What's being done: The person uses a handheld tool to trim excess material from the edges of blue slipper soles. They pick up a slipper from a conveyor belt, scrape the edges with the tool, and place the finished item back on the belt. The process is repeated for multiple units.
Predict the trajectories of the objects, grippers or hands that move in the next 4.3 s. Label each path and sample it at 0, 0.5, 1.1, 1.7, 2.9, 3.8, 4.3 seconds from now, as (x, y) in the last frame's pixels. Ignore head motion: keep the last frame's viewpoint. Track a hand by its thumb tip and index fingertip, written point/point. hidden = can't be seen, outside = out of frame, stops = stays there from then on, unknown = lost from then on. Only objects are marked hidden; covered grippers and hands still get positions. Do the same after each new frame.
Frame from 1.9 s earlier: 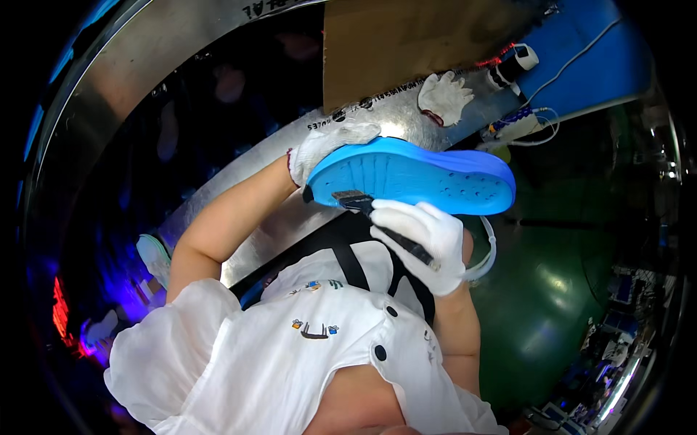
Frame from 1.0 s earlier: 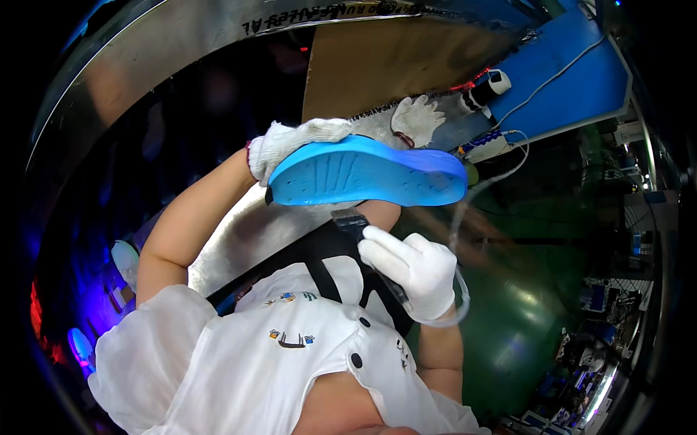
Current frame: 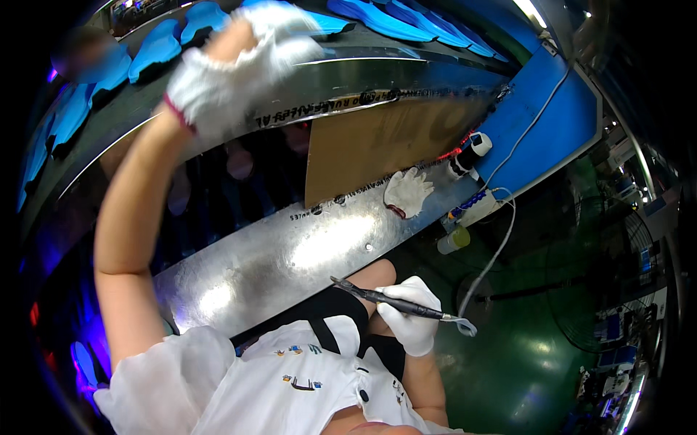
black brush with tube: (394, 303) (407, 287) (362, 242) (343, 279) (340, 319) (367, 305) (375, 313)
blue slipper sole: (204, 20) (232, 75) (329, 247) (349, 252) (361, 247) (363, 265) (355, 254)
left hand: (301, 53)/(308, 41) (204, 150)/(204, 140) (303, 262)/(312, 261) (313, 248)/(355, 259) (314, 214)/(351, 232) (343, 234)/(352, 238) (320, 227)/(341, 221)
right hand: (375, 304)/(380, 293) (396, 285)/(400, 274) (355, 242)/(359, 244) (339, 272)/(344, 265) (333, 313)/(329, 304) (354, 311)/(350, 298) (367, 310)/(361, 296)

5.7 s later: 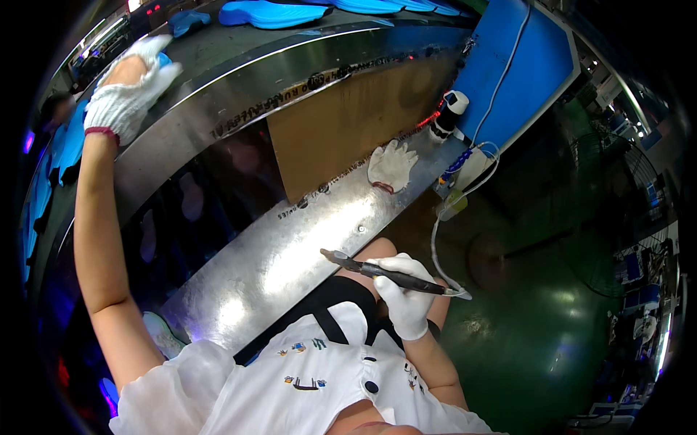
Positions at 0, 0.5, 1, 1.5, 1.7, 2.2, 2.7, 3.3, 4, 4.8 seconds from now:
black brush with tube: (392, 276) (400, 253) (342, 223) (340, 237) (344, 264) (310, 299) (334, 282) (339, 304) (356, 277) (383, 280)
blue slipper sole: (161, 61) (195, 152) (320, 234) (338, 241) (333, 238) (330, 216) (352, 221) (361, 251) (350, 229) (325, 208)
left hand: (175, 60)/(169, 45) (244, 262)/(232, 253) (291, 253)/(300, 245) (293, 239)/(334, 243) (286, 241)/(332, 241) (282, 220)/(339, 219) (286, 198)/(334, 206) (332, 209)/(344, 208) (316, 200)/(330, 199) (267, 164)/(314, 194)
right hand: (374, 278)/(379, 262) (393, 253)/(397, 243) (331, 225)/(335, 226) (335, 243)/(338, 232) (322, 270)/(323, 259) (316, 289)/(313, 277) (328, 284)/(321, 275) (334, 298)/(321, 285) (354, 287)/(340, 270) (365, 278)/(363, 264)

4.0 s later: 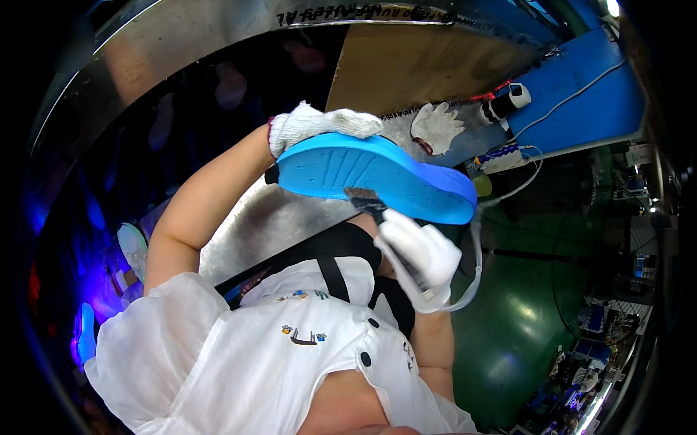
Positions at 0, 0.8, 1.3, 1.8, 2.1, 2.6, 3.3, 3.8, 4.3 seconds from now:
black brush with tube: (392, 241) (420, 253) (396, 265) (439, 235) (415, 226) (419, 204) (371, 168) (362, 225) (356, 233)
blue slipper sole: (376, 177) (358, 147) (374, 112) outside stops
blue slipper sole: hidden hidden hidden hidden hidden (342, 141) (356, 171) (366, 168) (370, 153)
left hand: (364, 138)/(372, 140) (323, 79)/(362, 131) (296, 70)/(400, 104) outside outside (324, 233)/(328, 225) (322, 166)/(357, 180) (326, 166)/(374, 177) (318, 150)/(382, 165)
right hand: (383, 251)/(379, 230) (398, 244)/(407, 231) (374, 259)/(392, 244) (422, 234)/(431, 220) (401, 223)/(410, 208) (414, 206)/(422, 198) (361, 172)/(367, 175) (359, 215)/(368, 207) (346, 226)/(354, 219)

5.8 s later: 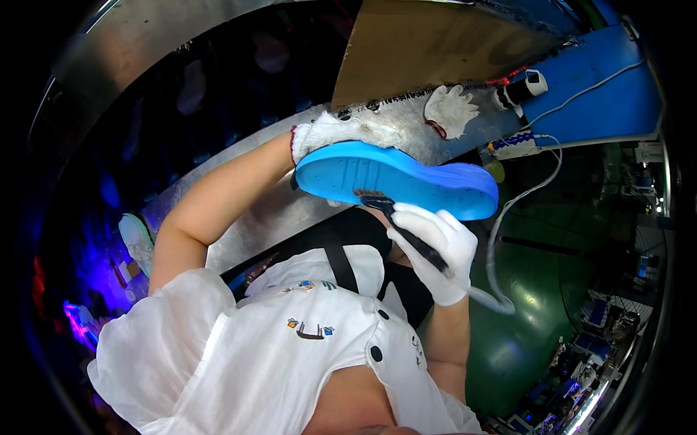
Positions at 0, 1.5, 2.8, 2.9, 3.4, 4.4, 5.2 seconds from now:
black brush with tube: (405, 233) (456, 253) (428, 199) (415, 193) (354, 198) (400, 203) (378, 246)
blue slipper sole: (394, 183) (392, 127) hidden hidden hidden hidden hidden
blue slipper sole: hidden hidden (353, 163) (338, 156) (356, 147) (385, 134) (407, 184)
left hand: (386, 132)/(395, 141) (336, 87)/(412, 104) (318, 212)/(321, 205) (280, 158)/(302, 154) (313, 145)/(355, 147) (326, 130)/(390, 151) (376, 134)/(384, 140)
right hand: (389, 237)/(392, 222) (426, 257)/(448, 240) (418, 197)/(425, 190) (411, 190)/(414, 187) (346, 193)/(351, 186) (374, 208)/(383, 191) (362, 246)/(363, 230)

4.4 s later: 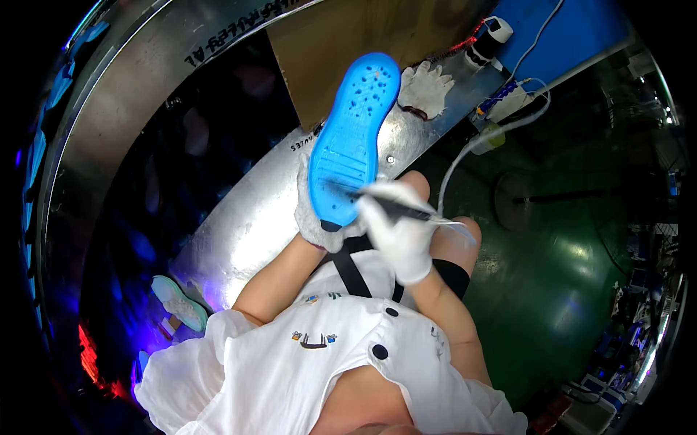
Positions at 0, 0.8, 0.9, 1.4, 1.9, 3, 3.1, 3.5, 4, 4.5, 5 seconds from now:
black brush with tube: (381, 202) (369, 251) (382, 228) (397, 225) (414, 223) (421, 226) (402, 230) (423, 210) (429, 205) (425, 181) (361, 166)
blue slipper sole: (352, 139) (387, 181) (391, 181) (371, 177) (355, 162) hidden hidden hidden hidden hidden hidden
left hand: (300, 154)/(367, 153) (343, 143)/(357, 145) (349, 143)/(363, 143) (352, 129)/(371, 139) (316, 112)/(329, 129) outside unknown
right hand: (357, 215)/(360, 196) (355, 255)/(349, 240) (369, 230)/(366, 217) (387, 231)/(384, 213) (403, 232)/(398, 214) (405, 234)/(406, 214) (385, 241)/(390, 219) (410, 217)/(414, 198) (423, 213)/(426, 196) (423, 181)/(424, 173) (347, 168)/(354, 162)

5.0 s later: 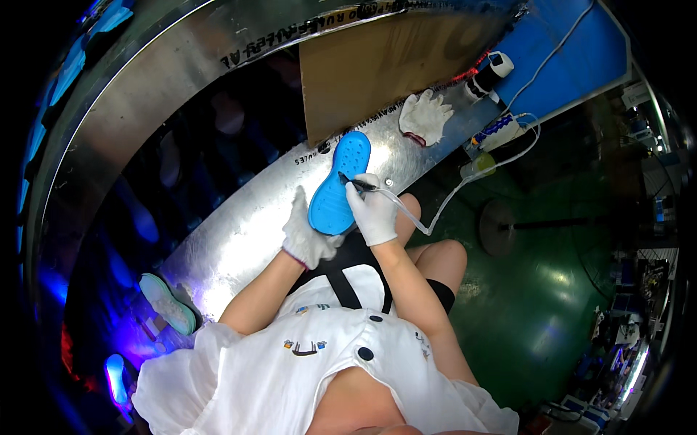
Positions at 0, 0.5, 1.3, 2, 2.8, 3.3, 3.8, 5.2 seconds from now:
black brush with tube: (363, 186) (349, 237) (364, 244) (382, 250) (399, 258) (388, 219) (399, 304) (359, 179)
blue slipper sole: (340, 185) (357, 180) (368, 166) (392, 196) (373, 179) (381, 156) outside hidden
left hand: (298, 188)/(339, 199) (305, 187)/(360, 184) (303, 153)/(351, 153) (357, 162)/(371, 161) (333, 160)/(362, 141) (321, 156)/(368, 152) unknown
right hand: (349, 187)/(356, 181) (345, 231)/(347, 222) (355, 247)/(353, 236) (375, 258)/(370, 245) (411, 260)/(397, 243) (379, 226)/(380, 214) (396, 315)/(399, 313) (349, 180)/(354, 180)

